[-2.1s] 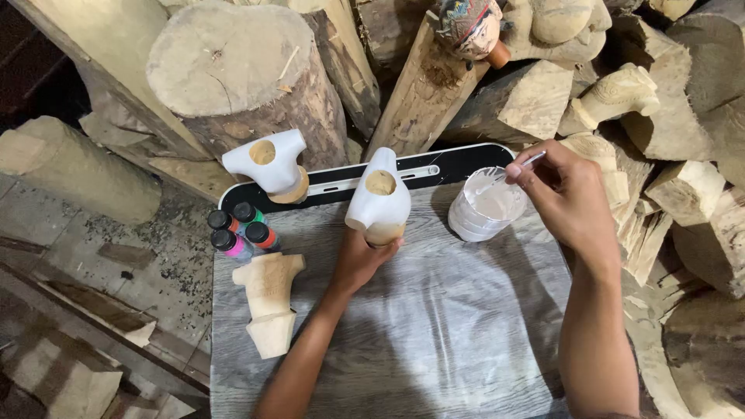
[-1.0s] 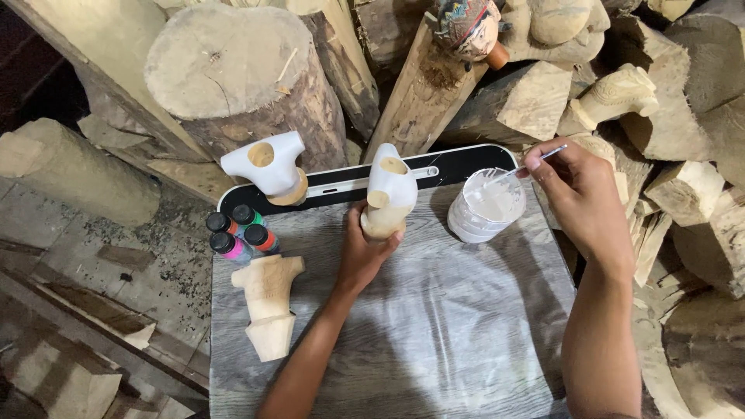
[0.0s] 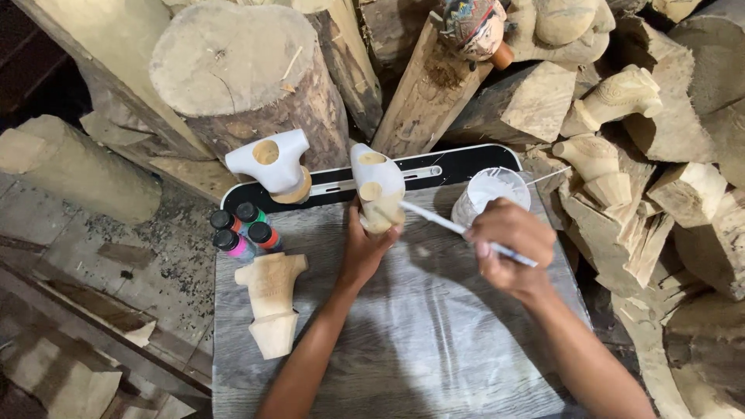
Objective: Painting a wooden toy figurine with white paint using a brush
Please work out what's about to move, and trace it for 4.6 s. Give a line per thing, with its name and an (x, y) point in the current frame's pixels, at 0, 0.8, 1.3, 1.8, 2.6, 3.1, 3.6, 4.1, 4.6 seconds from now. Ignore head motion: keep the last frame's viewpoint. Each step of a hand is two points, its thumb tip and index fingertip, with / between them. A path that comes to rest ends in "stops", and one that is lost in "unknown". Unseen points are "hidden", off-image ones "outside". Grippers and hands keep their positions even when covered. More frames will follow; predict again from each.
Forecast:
thin white paintbrush: (468, 234) (416, 227) (413, 227) (412, 228) (409, 229) (407, 228) (409, 232) (413, 230) (416, 226)
left hand: (406, 226)/(368, 193) (399, 217)/(358, 191) (404, 218)/(361, 189) (401, 217)/(361, 190) (404, 218)/(363, 191) (401, 222)/(359, 190) stops
right hand: (474, 244)/(468, 242) (423, 236)/(420, 233) (418, 237)/(412, 232) (418, 243)/(411, 233) (413, 237)/(408, 236) (411, 233)/(407, 235) (414, 238)/(410, 237) (417, 236)/(413, 235) (419, 234)/(414, 231)

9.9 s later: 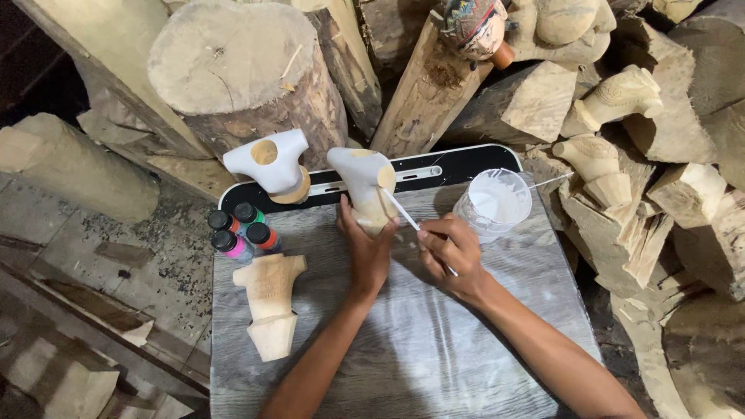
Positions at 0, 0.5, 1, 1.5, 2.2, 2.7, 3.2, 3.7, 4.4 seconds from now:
thin white paintbrush: (419, 230) (421, 229) (422, 218) (416, 220) (417, 219) (415, 225) (427, 218) (420, 220) (425, 215)
left hand: (399, 221)/(342, 196) (398, 221)/(343, 195) (394, 218)/(341, 194) (396, 220)/(344, 193) (398, 220)/(344, 193) (397, 220)/(344, 194) (397, 220)/(354, 192) stops
right hand: (420, 240)/(418, 236) (424, 236)/(421, 233) (426, 227)/(421, 223) (421, 232)/(418, 228) (425, 230)/(422, 226) (421, 235)/(415, 229) (428, 226)/(427, 223) (423, 229)/(420, 226) (429, 222)/(427, 222)

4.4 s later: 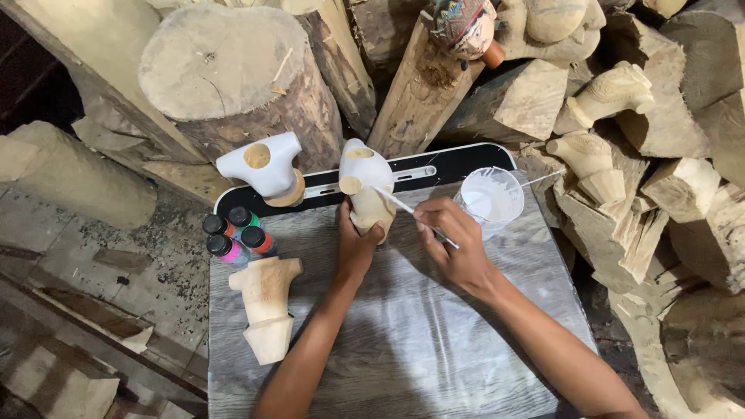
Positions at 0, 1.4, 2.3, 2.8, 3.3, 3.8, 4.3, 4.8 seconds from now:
thin white paintbrush: (417, 216) (411, 233) (433, 213) (512, 192) (501, 197) (509, 183) (519, 174) (526, 177)
left hand: (383, 223)/(353, 192) (384, 226)/(357, 196) (388, 228)/(359, 196) (387, 227)/(359, 198) (395, 232)/(363, 194) stops
right hand: (421, 223)/(419, 223) (411, 240)/(413, 244) (432, 219)/(433, 224) (507, 194)/(511, 198) (486, 209)/(482, 207) (498, 191)/(496, 187) (511, 172)/(509, 180) (516, 171)/(510, 176)

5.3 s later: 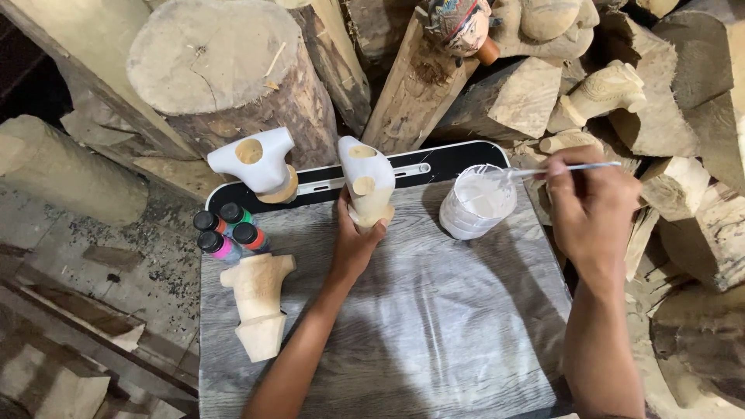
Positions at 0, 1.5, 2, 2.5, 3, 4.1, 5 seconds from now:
thin white paintbrush: (554, 170) (405, 224) (402, 224) (411, 219) (404, 224) (427, 207) (416, 221)
right hand: (556, 161)/(546, 166) (403, 228)/(399, 228) (401, 231)/(398, 229) (411, 223)/(406, 218) (400, 230)/(399, 229) (425, 211)/(422, 212) (409, 225)/(408, 226)

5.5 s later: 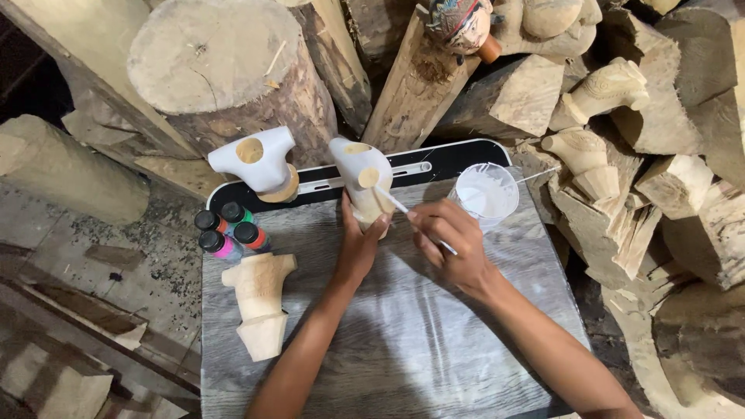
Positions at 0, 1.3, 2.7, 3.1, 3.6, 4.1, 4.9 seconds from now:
thin white paintbrush: (416, 220) (422, 211) (422, 191) (398, 210) (418, 195) (423, 185) (410, 206)
right hand: (413, 227)/(412, 226) (419, 215)/(418, 217) (414, 193)/(416, 198) (393, 215)/(400, 222) (412, 199)/(411, 201) (418, 191)/(420, 196) (406, 208)/(410, 217)

